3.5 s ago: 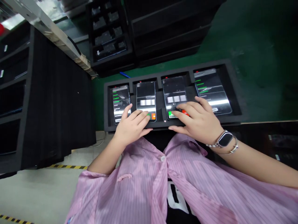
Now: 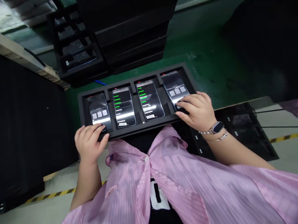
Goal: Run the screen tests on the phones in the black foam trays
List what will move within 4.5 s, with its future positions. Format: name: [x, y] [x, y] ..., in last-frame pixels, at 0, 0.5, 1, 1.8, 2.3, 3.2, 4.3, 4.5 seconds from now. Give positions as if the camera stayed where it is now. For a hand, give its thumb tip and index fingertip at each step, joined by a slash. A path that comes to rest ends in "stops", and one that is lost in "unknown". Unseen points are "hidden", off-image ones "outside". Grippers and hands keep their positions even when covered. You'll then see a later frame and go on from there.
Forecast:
left hand: [107, 133]/[105, 127] [104, 133]/[105, 129] [103, 134]/[105, 130] [102, 133]/[104, 129] [111, 126]/[101, 113] [126, 123]/[119, 111] [129, 114]/[118, 97] [135, 115]/[128, 106]
right hand: [175, 112]/[177, 106] [176, 112]/[178, 108] [176, 113]/[178, 108] [177, 109]/[177, 107] [172, 107]/[178, 91] [148, 125]/[148, 111] [144, 109]/[146, 104] [141, 108]/[144, 108]

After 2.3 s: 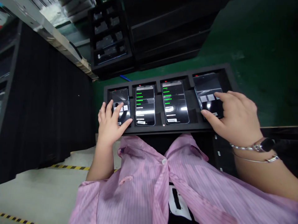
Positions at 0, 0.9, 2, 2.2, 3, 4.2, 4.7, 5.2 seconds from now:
left hand: [130, 118]/[123, 104] [146, 118]/[141, 105] [154, 110]/[144, 91] [158, 112]/[151, 101] [125, 114]/[120, 101] [126, 110]/[120, 95] [144, 137]/[136, 121] [118, 131]/[109, 120]
right hand: [203, 111]/[214, 94] [170, 125]/[173, 111] [172, 107]/[173, 102] [166, 106]/[169, 107] [208, 97]/[210, 89] [205, 101]/[205, 96] [173, 135]/[177, 113] [192, 132]/[217, 106]

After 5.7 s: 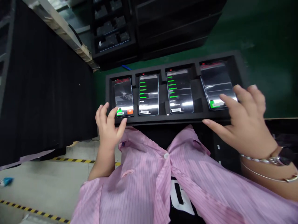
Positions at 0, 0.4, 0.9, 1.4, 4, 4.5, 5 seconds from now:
black smartphone: [218, 85] [218, 85] [218, 85] [218, 85] hidden hidden [223, 81]
left hand: [126, 119]/[119, 107] [147, 114]/[140, 101] [147, 111]/[142, 98] [123, 114]/[115, 102] [131, 83]/[126, 77] [147, 78]/[139, 78] [145, 79]/[139, 76]
right hand: [201, 123]/[217, 96] [173, 123]/[179, 102] [170, 120]/[176, 99] [213, 115]/[225, 92] unknown

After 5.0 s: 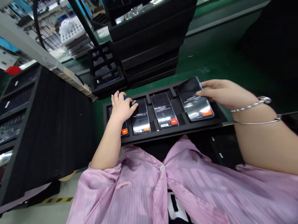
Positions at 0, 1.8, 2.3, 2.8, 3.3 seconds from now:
black smartphone: [140, 116] [140, 116] [140, 116] [68, 171] [47, 182]
black smartphone: [164, 110] [190, 95] [167, 109] stops
left hand: [136, 104]/[132, 102] [140, 109]/[134, 108] [136, 109]/[134, 107] [65, 136]/[88, 113] [42, 131]/[78, 111]
right hand: [195, 93]/[192, 89] [196, 92]/[194, 87] [167, 115]/[168, 98] [174, 120]/[175, 103] [173, 122]/[174, 105]

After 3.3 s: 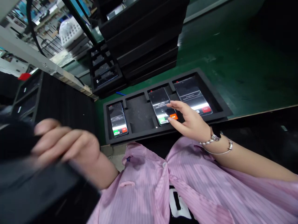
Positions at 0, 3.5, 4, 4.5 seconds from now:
black smartphone: [44, 180] [142, 113] stops
left hand: [38, 136]/[71, 115] [135, 127]/[129, 119] stops

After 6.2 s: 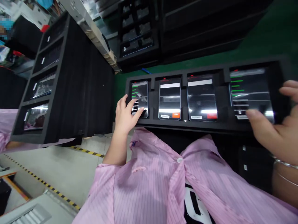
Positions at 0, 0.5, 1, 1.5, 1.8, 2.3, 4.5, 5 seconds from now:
black foam tray: [199, 98] [199, 98] [199, 98] [199, 98] [199, 98] [199, 98] [202, 95] [205, 93]
black smartphone: [170, 99] [170, 99] [170, 99] [170, 99] [170, 99] [170, 99] [170, 99] [172, 93]
black smartphone: [202, 97] [202, 97] [202, 97] [202, 97] [202, 97] [202, 97] [202, 97] [210, 90]
black smartphone: [251, 95] [251, 95] [251, 95] [251, 95] [251, 95] [251, 95] [251, 95] [277, 86]
left hand: [143, 108]/[136, 99] [146, 66]/[140, 73] [180, 64]/[168, 68] [131, 99]/[128, 87] [137, 107]/[131, 96] [137, 107]/[132, 98] [133, 115]/[123, 103] [126, 111]/[113, 95]

